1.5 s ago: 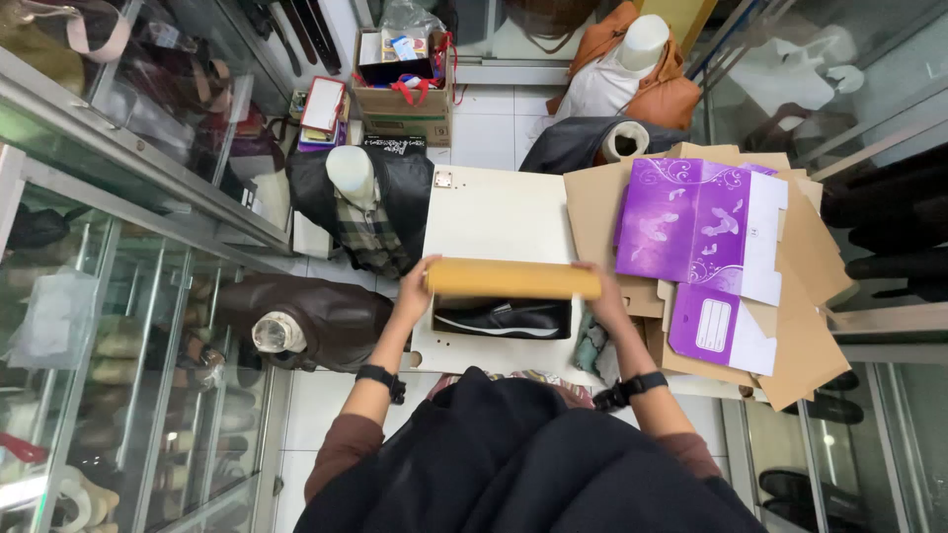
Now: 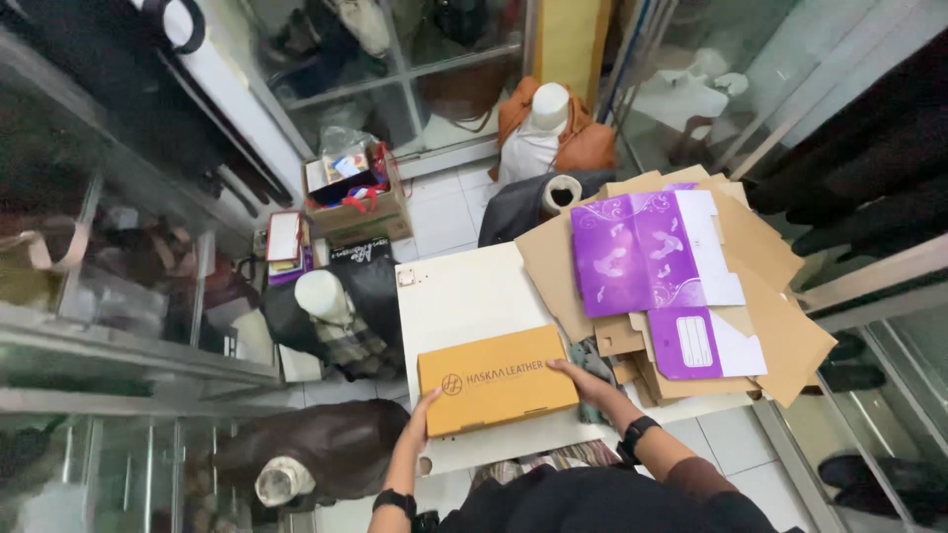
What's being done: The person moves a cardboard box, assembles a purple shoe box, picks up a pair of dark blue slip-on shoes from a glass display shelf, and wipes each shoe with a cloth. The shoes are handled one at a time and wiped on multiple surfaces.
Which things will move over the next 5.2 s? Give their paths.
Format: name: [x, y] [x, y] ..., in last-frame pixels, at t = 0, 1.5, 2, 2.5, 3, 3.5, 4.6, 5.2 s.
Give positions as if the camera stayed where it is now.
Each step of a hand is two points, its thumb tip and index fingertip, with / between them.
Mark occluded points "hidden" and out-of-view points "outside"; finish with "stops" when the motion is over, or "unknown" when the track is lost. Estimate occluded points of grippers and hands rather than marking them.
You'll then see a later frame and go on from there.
yellow Haskaa Leather shoe box: [496, 381] outside outside outside outside outside outside outside
left hand: [438, 388]/[450, 389] outside outside unknown
right hand: [550, 361]/[539, 370] outside outside unknown

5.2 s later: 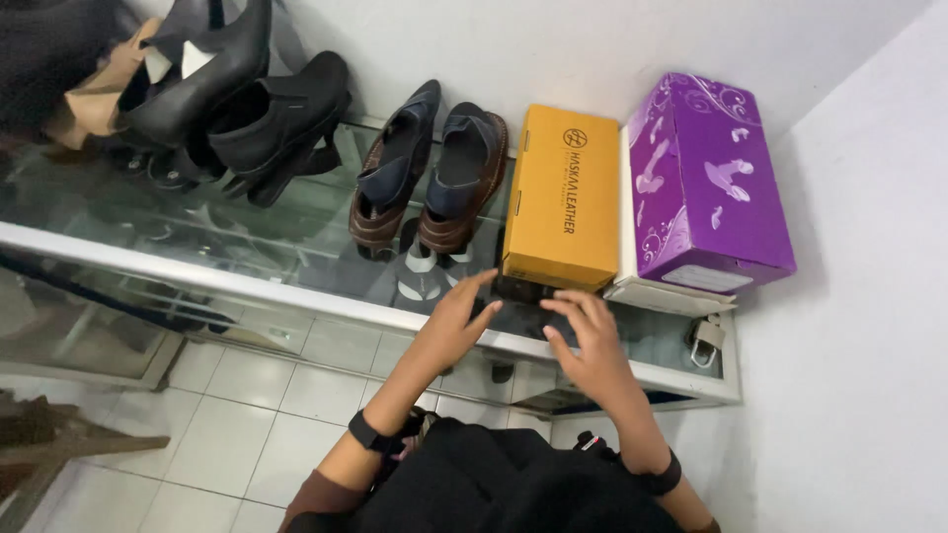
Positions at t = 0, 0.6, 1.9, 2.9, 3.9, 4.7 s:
left hand: [500, 305]/[489, 260] [182, 498]/[174, 472] outside outside outside outside
right hand: [548, 331]/[547, 303] [218, 480]/[207, 472] outside outside outside outside

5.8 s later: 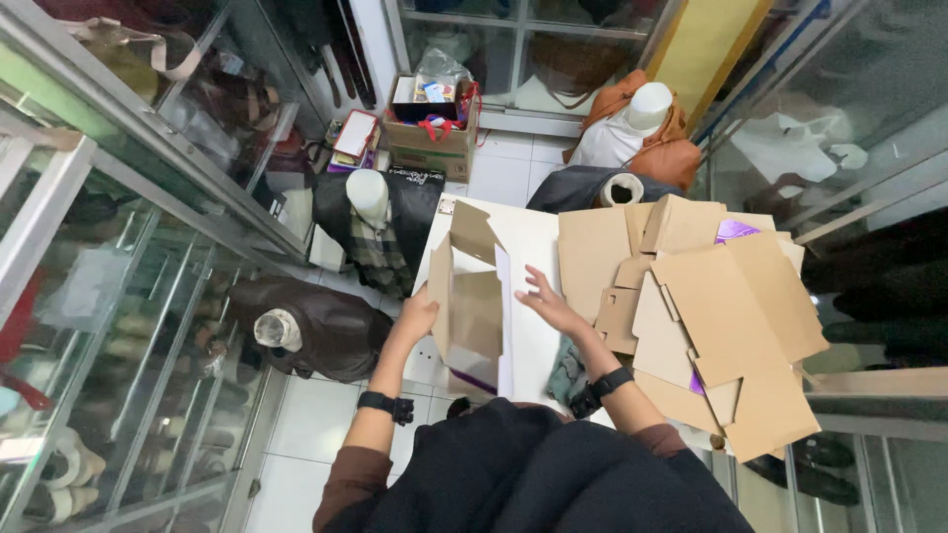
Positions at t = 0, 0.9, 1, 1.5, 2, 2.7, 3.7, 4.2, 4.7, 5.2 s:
purple fold-up shoe box: [474, 303] [506, 285] [505, 288] [498, 302] [495, 302] [496, 312] [515, 314] stops
left hand: [439, 303]/[439, 279] [500, 346]/[499, 300] [503, 354]/[499, 299] [507, 369]/[509, 311] [516, 388]/[508, 330] [478, 370]/[486, 342] [495, 338]/[487, 337] [493, 340]/[482, 340] stops
right hand: [518, 295]/[526, 266] [551, 330]/[540, 279] [537, 332]/[536, 284] [517, 349]/[531, 288] [497, 344]/[513, 296] [488, 348]/[497, 309] [521, 352]/[525, 308] [519, 344]/[515, 323] [529, 337]/[514, 322] [532, 340]/[518, 311]

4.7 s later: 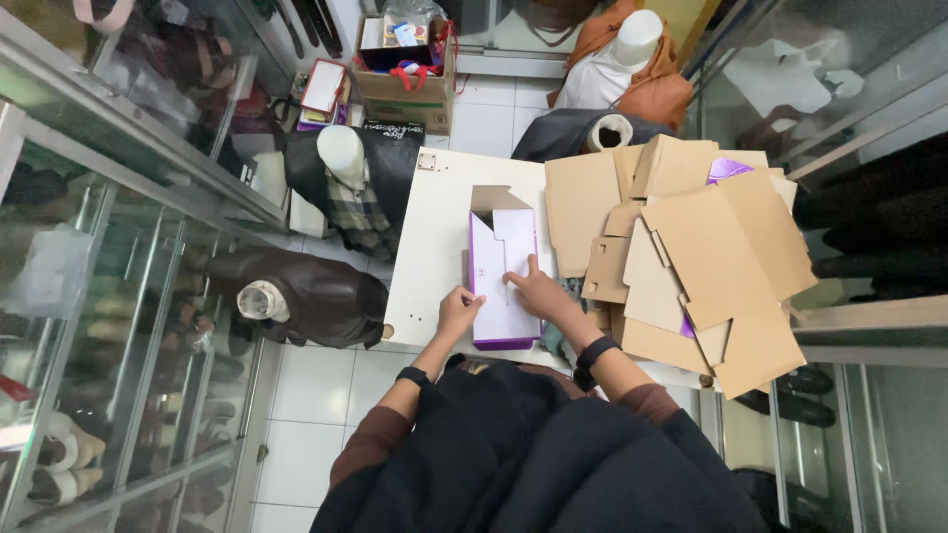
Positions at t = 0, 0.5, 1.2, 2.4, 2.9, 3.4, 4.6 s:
purple fold-up shoe box: [504, 275] [504, 274] [503, 279] [501, 284] [491, 287] [490, 282] [478, 260]
left hand: [484, 297]/[472, 298] [487, 297]/[467, 297] [494, 204]/[503, 197] [492, 260]/[502, 251] [446, 283]/[449, 284] [464, 281]/[451, 281] [479, 306]/[476, 307]
right hand: [519, 294]/[502, 280] [522, 297]/[506, 268] [501, 255]/[542, 217] [498, 259]/[542, 226] [512, 274]/[530, 252] [526, 291]/[526, 265] [513, 300]/[521, 300]

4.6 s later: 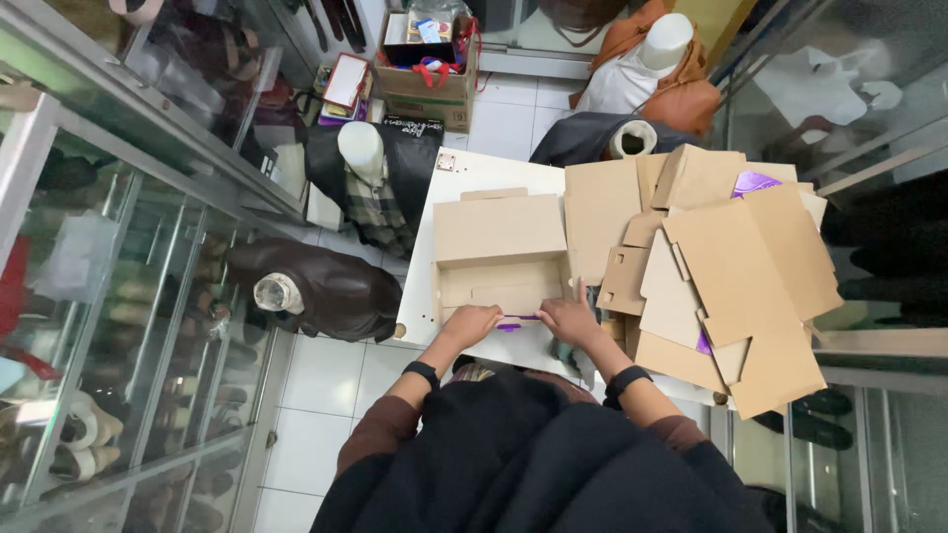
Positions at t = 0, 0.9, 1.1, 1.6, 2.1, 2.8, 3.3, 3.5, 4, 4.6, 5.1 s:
purple fold-up shoe box: [501, 266] [508, 272] [509, 269] [508, 270] [509, 270] [457, 298] stops
left hand: [502, 317]/[498, 317] [457, 295]/[439, 263] [459, 292]/[442, 256] [454, 281]/[430, 255] [449, 298]/[435, 271] [550, 292]/[559, 278] [681, 500]/[682, 494] outside outside outside unknown
right hand: [536, 312]/[544, 312] [555, 300]/[576, 262] [551, 302]/[576, 265] [566, 295]/[589, 270] [588, 307]/[596, 293] [695, 379]/[703, 364] outside outside outside unknown

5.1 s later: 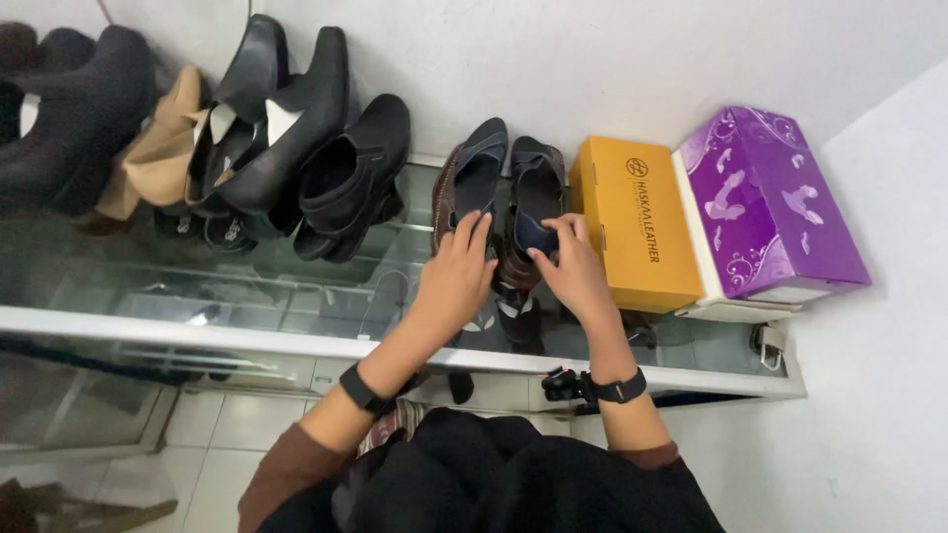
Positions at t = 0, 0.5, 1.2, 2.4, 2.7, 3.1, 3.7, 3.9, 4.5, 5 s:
dark blue slip-on shoe: [477, 178] [480, 172] [351, 267] outside outside outside outside outside outside outside
dark blue slip-on shoe: [536, 192] [556, 181] [358, 228] hidden outside hidden hidden hidden hidden hidden
left hand: [498, 263]/[489, 220] [475, 226]/[477, 194] [260, 458]/[242, 428] outside outside outside outside outside unknown
right hand: [532, 255]/[547, 219] [546, 236]/[558, 217] [389, 361]/[409, 332] outside outside outside outside outside outside unknown

